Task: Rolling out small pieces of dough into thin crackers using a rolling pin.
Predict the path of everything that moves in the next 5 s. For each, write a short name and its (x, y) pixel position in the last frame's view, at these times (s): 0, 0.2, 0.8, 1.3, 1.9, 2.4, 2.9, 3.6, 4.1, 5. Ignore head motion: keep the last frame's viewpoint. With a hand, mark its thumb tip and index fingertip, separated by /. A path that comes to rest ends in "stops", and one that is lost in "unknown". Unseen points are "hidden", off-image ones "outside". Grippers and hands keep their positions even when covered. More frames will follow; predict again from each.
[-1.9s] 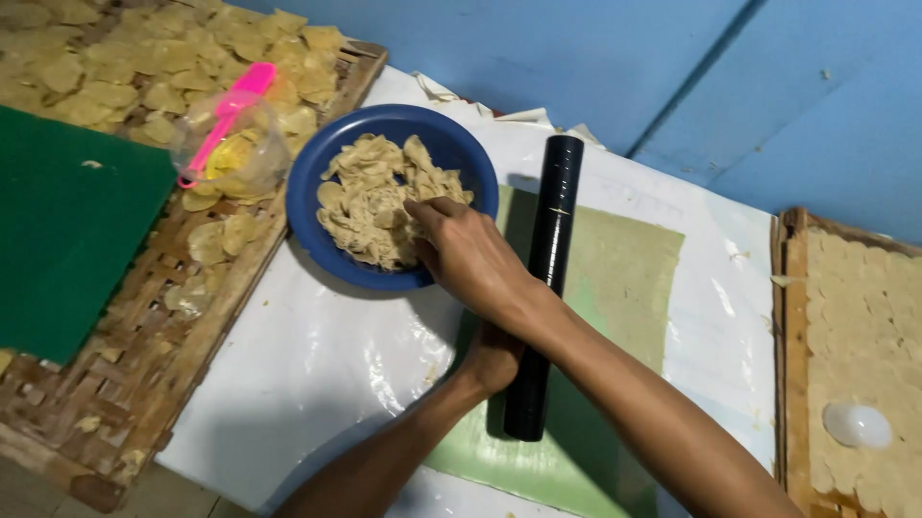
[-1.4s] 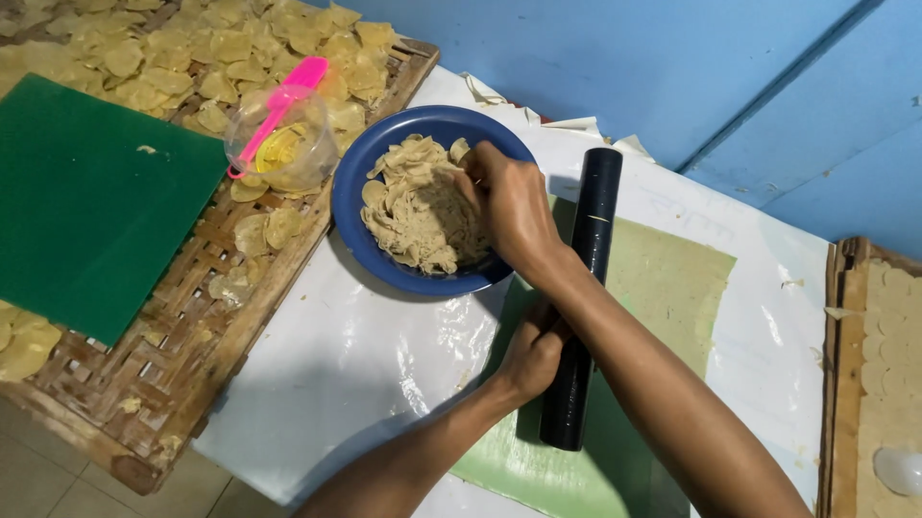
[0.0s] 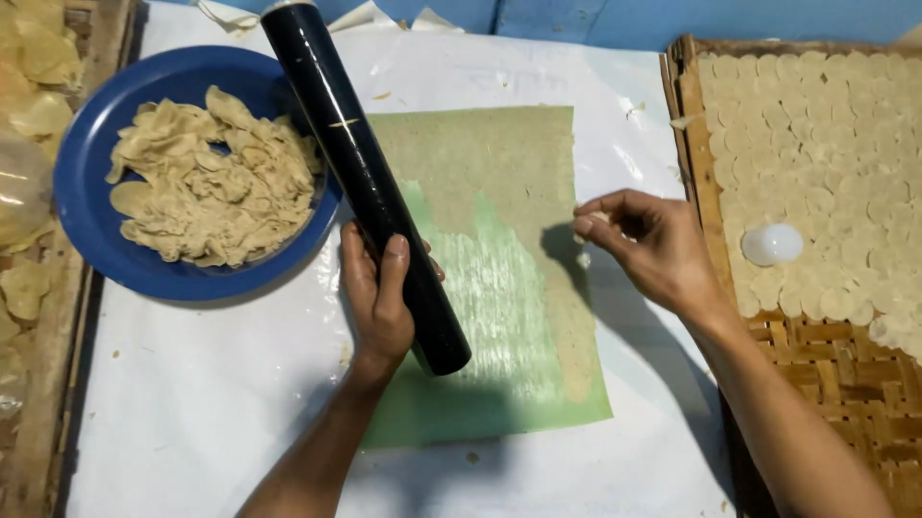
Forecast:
black rolling pin: (369, 190) (373, 182) (364, 181) (376, 178) (358, 217) (434, 211) (455, 237) (436, 206) (453, 236) (473, 319)
light green plastic sheet: (468, 270) (468, 270) (468, 270) (468, 270) (468, 270) (492, 289) (478, 310) stops
small piece of dough: (588, 224) (598, 283) (475, 182) (463, 172) (469, 210) (473, 241) (473, 241) (473, 241) (473, 241) hidden
left hand: (399, 238)/(393, 226) (405, 236)/(397, 220) (396, 229)/(389, 211) (400, 233)/(394, 215) (390, 282)/(375, 232) (422, 251)/(405, 181) (465, 257)/(437, 205) (434, 159)/(392, 108) (450, 210)/(409, 159) (471, 381)/(455, 318)
right hand: (577, 228)/(578, 212) (592, 283)/(587, 274) (475, 194)/(470, 189) (466, 188)/(467, 173) (385, 138)/(399, 157) outside/(613, 0) (481, 190)/(476, 133) (462, 113)/(478, 67) (483, 195)/(489, 136) (540, 382)/(540, 313)

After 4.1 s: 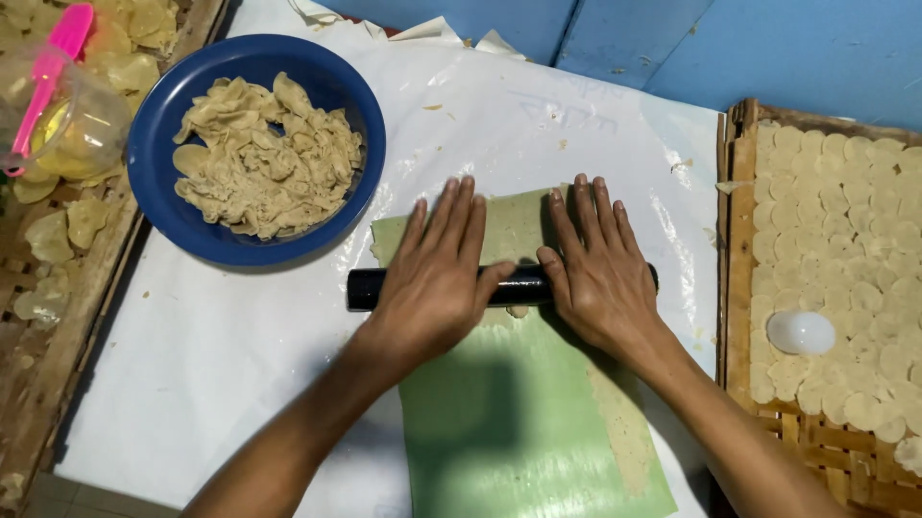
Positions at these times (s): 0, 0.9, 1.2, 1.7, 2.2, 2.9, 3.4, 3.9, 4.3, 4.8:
black rolling pin: (503, 285) (506, 376) (512, 418) (517, 402) (529, 396) (558, 479) (535, 360) (605, 451) (593, 420) (523, 304)
light green plastic sheet: (513, 360) (513, 360) (513, 360) (513, 360) (513, 360) (513, 360) (509, 366) (506, 359) (508, 398) (497, 387)
left hand: (506, 261)/(474, 198) (491, 440)/(489, 372) (479, 494)/(496, 442) (476, 432)/(486, 377) (523, 416)/(486, 343) (514, 507)/(513, 456) (508, 427)/(490, 367) outside/(553, 453) (525, 472)/(528, 416) (496, 326)/(463, 258)
right hand: (542, 250)/(560, 190) (564, 460)/(578, 386) (574, 441)/(591, 390) (575, 386)/(587, 363) (560, 373)/(573, 302) (618, 512)/(620, 452) (486, 333)/(490, 263) outside/(649, 446) (645, 447)/(634, 377) (488, 257)/(483, 204)

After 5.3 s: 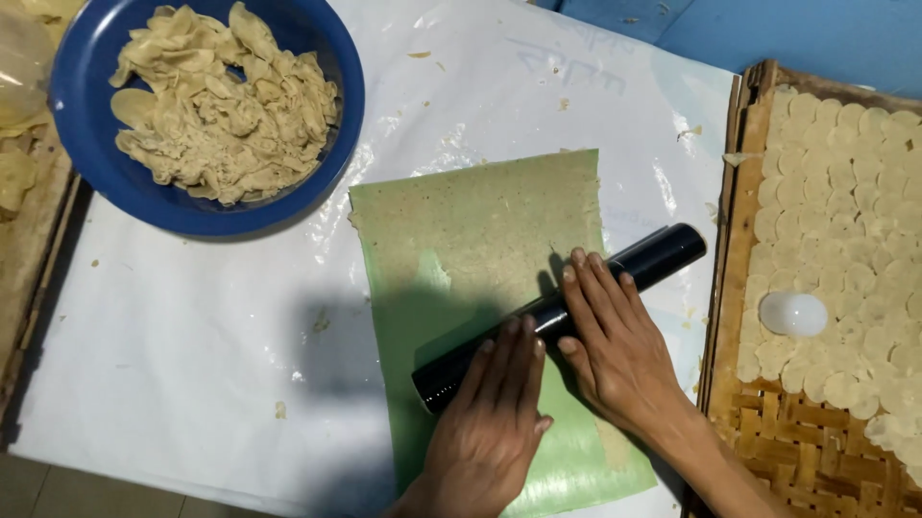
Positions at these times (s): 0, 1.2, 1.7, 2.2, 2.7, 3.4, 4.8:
black rolling pin: (559, 317) (560, 201) (521, 217) (546, 196) (561, 141) (579, 162) (580, 242)
light green plastic sheet: (498, 334) (498, 334) (498, 334) (498, 334) (498, 334) (543, 340) (517, 299)
small piece of dough: hidden hidden hidden hidden (608, 264) (565, 290) (557, 271)
left hand: (556, 425)/(533, 341) (468, 236)/(462, 185) (455, 237)/(455, 193) (459, 258)/(447, 255) (493, 223)/(451, 178) (504, 235)/(467, 191) (537, 236)/(531, 182)
right hand: (556, 338)/(567, 268) (326, 176)/(294, 128) (295, 101)/(304, 110) (359, 151)/(281, 39) (622, 272)/(622, 259) (584, 320)/(571, 298) (579, 182)/(600, 119)

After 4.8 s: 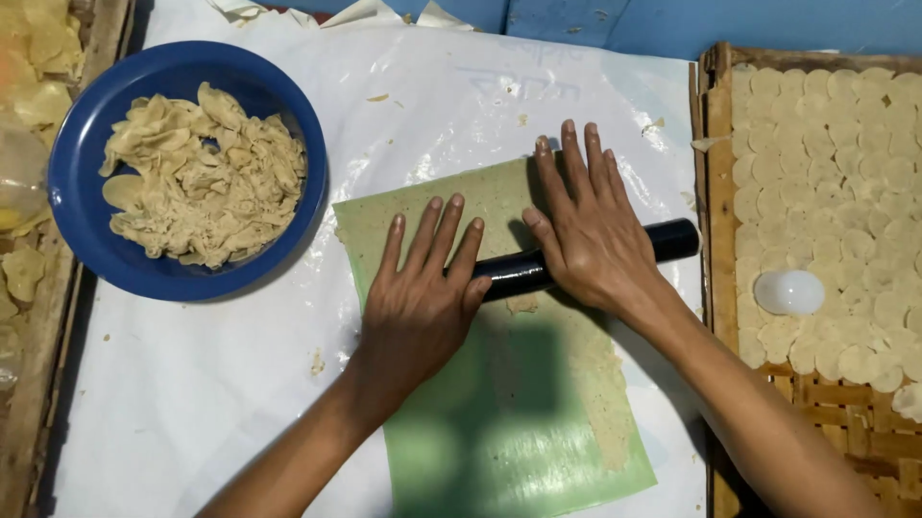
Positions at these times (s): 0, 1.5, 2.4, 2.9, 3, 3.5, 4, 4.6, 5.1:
black rolling pin: (539, 269) (544, 270) (555, 372) (552, 424) (551, 423) (539, 305) (554, 276) (505, 247) (503, 247)
small piece of dough: hidden hidden hidden hidden hidden hidden hidden (461, 224) (508, 307)
left hand: (492, 273)/(478, 221) (493, 208)/(470, 147) (504, 416)/(490, 351) (500, 465)/(495, 405) (490, 452)/(494, 408) (467, 327)/(460, 324) (464, 300)/(456, 321) (442, 288)/(426, 244) (453, 289)/(429, 246)
right hand: (527, 210)/(539, 145) (550, 247)/(560, 177) (586, 412)/(601, 345) (599, 455)/(610, 400) (592, 441)/(598, 390) (330, 248)/(318, 211) (298, 143)/(308, 143) (478, 224)/(467, 209) (521, 309)/(520, 305)

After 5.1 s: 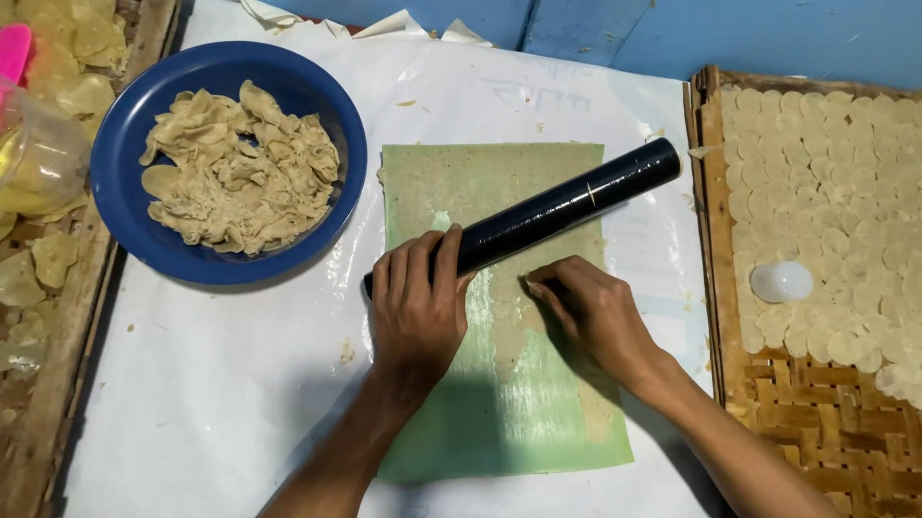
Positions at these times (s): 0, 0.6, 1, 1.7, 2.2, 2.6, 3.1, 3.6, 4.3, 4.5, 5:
black rolling pin: (524, 224) (542, 248) (544, 270) (553, 305) (557, 339) (550, 301) (563, 379) (558, 346) (561, 333) (553, 287) (561, 347)
small piece of dough: (526, 283) (528, 287) (533, 307) hidden hidden hidden hidden hidden hidden hidden hidden
left hand: (478, 264)/(455, 225) (493, 282)/(477, 242) (495, 290)/(498, 248) (510, 365)/(495, 298) (530, 346)/(502, 279) (525, 264)/(495, 193) (537, 438)/(519, 364) (542, 374)/(509, 305) (545, 333)/(510, 262) (530, 223)/(493, 162) (550, 391)/(514, 315)
right hand: (535, 289)/(534, 286) (545, 320)/(525, 290) (560, 241)/(563, 196) (569, 325)/(583, 260) (578, 343)/(584, 280) (568, 261)/(586, 205) (598, 422)/(608, 356) (579, 346)/(590, 283) (578, 304)/(589, 243) (582, 206)/(607, 150) (617, 342)/(615, 280)

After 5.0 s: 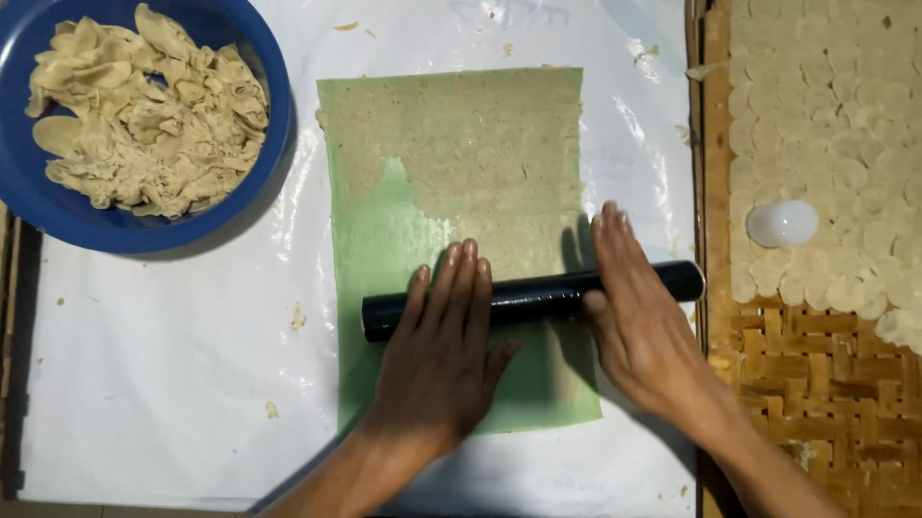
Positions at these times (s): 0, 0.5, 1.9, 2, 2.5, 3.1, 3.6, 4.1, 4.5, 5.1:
black rolling pin: (533, 299) (535, 339) (463, 248) (463, 251) (510, 341) (559, 385) (397, 180) (393, 149) (362, 158) (386, 145)
light green plastic sheet: (460, 248) (460, 248) (416, 204) (415, 203) (415, 203) (427, 198) (410, 204) stops
left hand: (521, 346)/(482, 266) (509, 347)/(468, 274) (444, 289)/(421, 245) (456, 295)/(414, 245) (455, 352)/(406, 286) (559, 459)/(531, 371) (413, 242)/(378, 177) (411, 212)/(394, 224) (381, 217)/(351, 250) (405, 206)/(377, 174)
right hand: (594, 293)/(596, 222) (575, 321)/(595, 255) (495, 230)/(494, 195) (457, 176)/(461, 117) (551, 382)/(561, 310) (605, 384)/(624, 336) (524, 262)/(521, 238) (226, 84)/(238, 95) (224, 79)/(250, 89) (253, 63)/(252, 66)

